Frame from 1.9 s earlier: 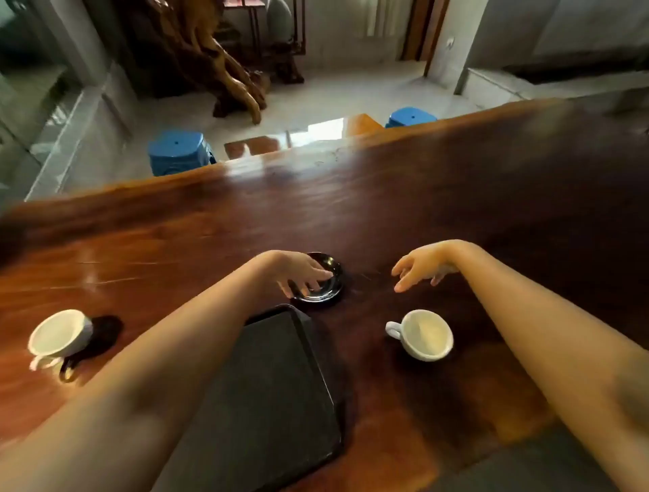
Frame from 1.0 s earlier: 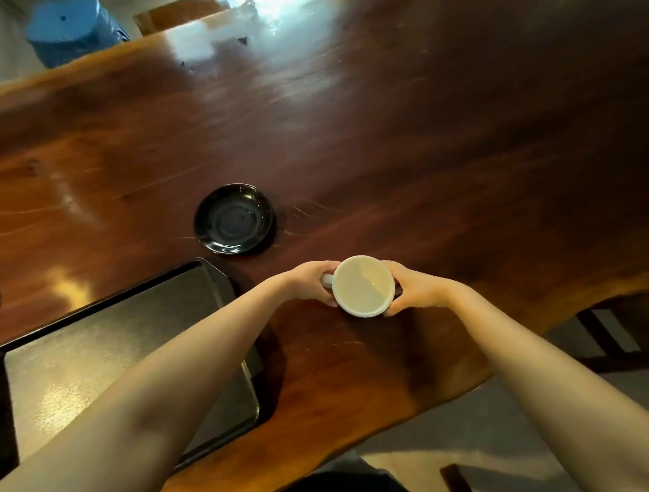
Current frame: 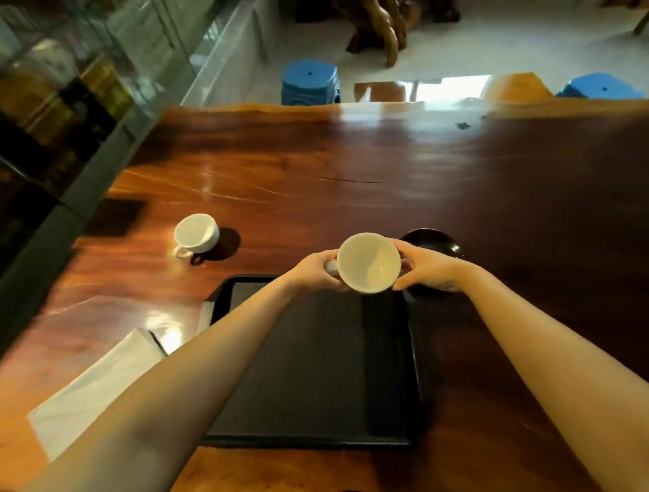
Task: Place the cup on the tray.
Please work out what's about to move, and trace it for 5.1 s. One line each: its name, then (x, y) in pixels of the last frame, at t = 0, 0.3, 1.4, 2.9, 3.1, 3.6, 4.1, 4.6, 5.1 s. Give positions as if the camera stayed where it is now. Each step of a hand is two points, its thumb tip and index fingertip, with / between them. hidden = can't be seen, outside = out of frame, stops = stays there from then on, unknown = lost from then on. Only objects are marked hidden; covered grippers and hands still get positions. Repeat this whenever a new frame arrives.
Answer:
large white cup: (368, 263) (281, 280) (257, 298) stops
small white cup: (197, 234) (197, 234) (197, 234) (197, 234) (200, 233) (208, 222) (255, 190) (348, 225) (371, 301)
left hand: (350, 290)/(355, 260) (273, 309)/(276, 278) (247, 327)/(251, 295) (185, 259)/(185, 243) (193, 255)/(196, 233) (203, 245)/(205, 223) (245, 217)/(250, 192) (342, 249)/(340, 219) (356, 323)/(358, 290)
right hand: (391, 291)/(372, 245) (311, 302)/(290, 262) (288, 316)/(271, 281) (227, 243)/(223, 230) (225, 241)/(209, 225) (229, 237)/(212, 217) (280, 214)/(260, 188) (364, 255)/(353, 208) (387, 330)/(376, 287)

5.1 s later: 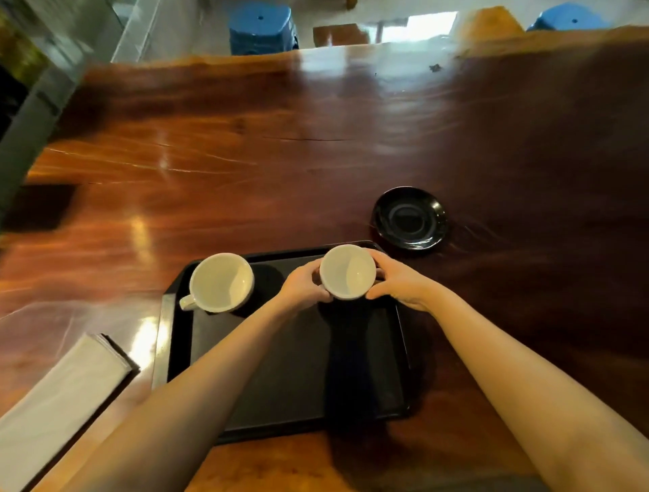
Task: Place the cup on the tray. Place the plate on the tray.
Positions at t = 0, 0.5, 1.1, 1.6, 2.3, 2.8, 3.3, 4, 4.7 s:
black saucer: (410, 218) (410, 218) (410, 218) (410, 218) (403, 223) (405, 220) (412, 187) (293, 242) (236, 370)
left hand: (333, 297)/(333, 261) (331, 300)/(326, 261) (311, 243)/(313, 225) (376, 200)/(372, 188) (382, 214)/(376, 204) (380, 210)/(380, 206) (378, 183)/(375, 173) (243, 249)/(248, 235) (194, 373)/(192, 371)
right hand: (367, 300)/(352, 255) (364, 298)/(346, 255) (408, 264)/(388, 241) (466, 218)/(452, 198) (439, 211)/(432, 205) (441, 208)/(430, 201) (453, 177)/(440, 170) (339, 219)/(322, 212) (274, 351)/(264, 338)

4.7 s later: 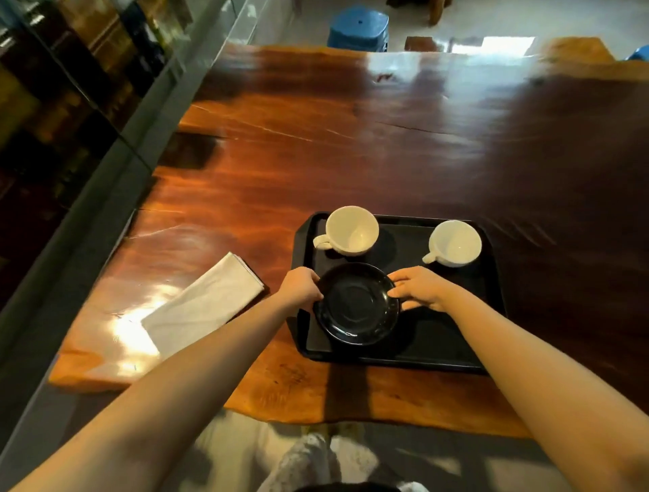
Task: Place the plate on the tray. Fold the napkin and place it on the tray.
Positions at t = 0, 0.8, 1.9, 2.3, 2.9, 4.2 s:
black saucer: (356, 303) (354, 308) (305, 303) stops
white napkin: (203, 304) (203, 304) (193, 301) (183, 303) (183, 294) (207, 289)
left hand: (322, 298)/(320, 297) (312, 288)/(314, 289) (178, 317)/(167, 300) (179, 320)/(164, 302) (156, 301)/(149, 292) (238, 297)/(225, 277)
right hand: (391, 294)/(379, 284) (385, 296)/(382, 290) (191, 318)/(178, 295) (207, 297)/(211, 264) (205, 310)/(209, 273) (246, 303)/(234, 255)

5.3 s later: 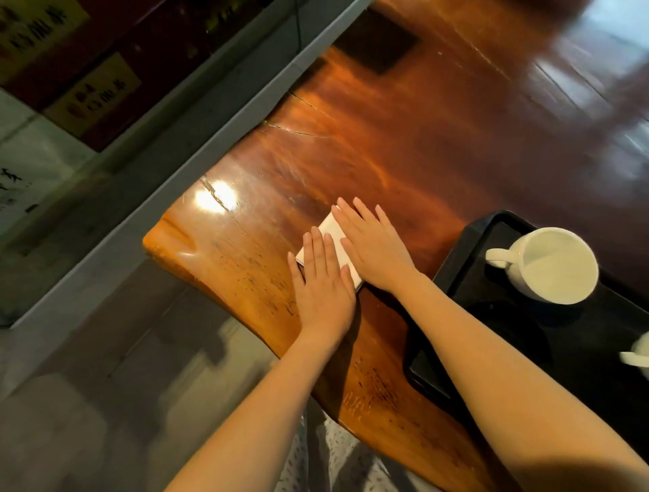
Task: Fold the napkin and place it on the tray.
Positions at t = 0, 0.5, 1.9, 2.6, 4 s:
white napkin: (337, 250) (339, 252) (340, 274) (345, 257) (625, 463)
left hand: (343, 264)/(321, 233) (317, 234)/(312, 220) (348, 221)/(346, 247) (341, 205)/(336, 214) (628, 403)/(609, 405)
right hand: (344, 236)/(338, 205) (331, 263)/(339, 209) (363, 227)/(357, 235) (373, 209)/(364, 232) outside

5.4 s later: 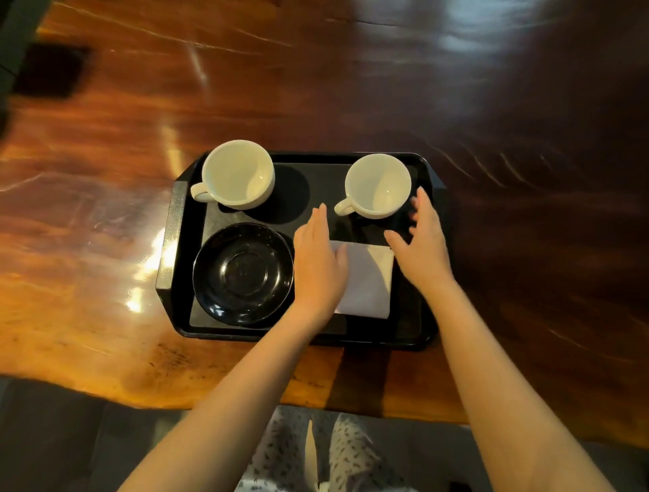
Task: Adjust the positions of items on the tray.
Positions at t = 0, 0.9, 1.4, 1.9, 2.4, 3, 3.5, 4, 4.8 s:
large white cup: (238, 174) (238, 174) (238, 174) (238, 174) (238, 175) (254, 175) stops
left hand: (342, 242)/(318, 202) (323, 246)/(316, 214) (333, 277)/(309, 243) (325, 276)/(307, 238) (204, 201)/(200, 167) (222, 195)/(233, 166) (199, 250)/(220, 230) (200, 251)/(217, 229) (198, 247)/(208, 229)
right hand: (387, 230)/(421, 185) (389, 239)/(408, 213) (386, 267)/(393, 245) (389, 264)/(407, 238) (261, 214)/(286, 173) (255, 211)/(279, 167) (302, 255)/(303, 249) (328, 272)/(342, 242) (344, 248)/(384, 219)

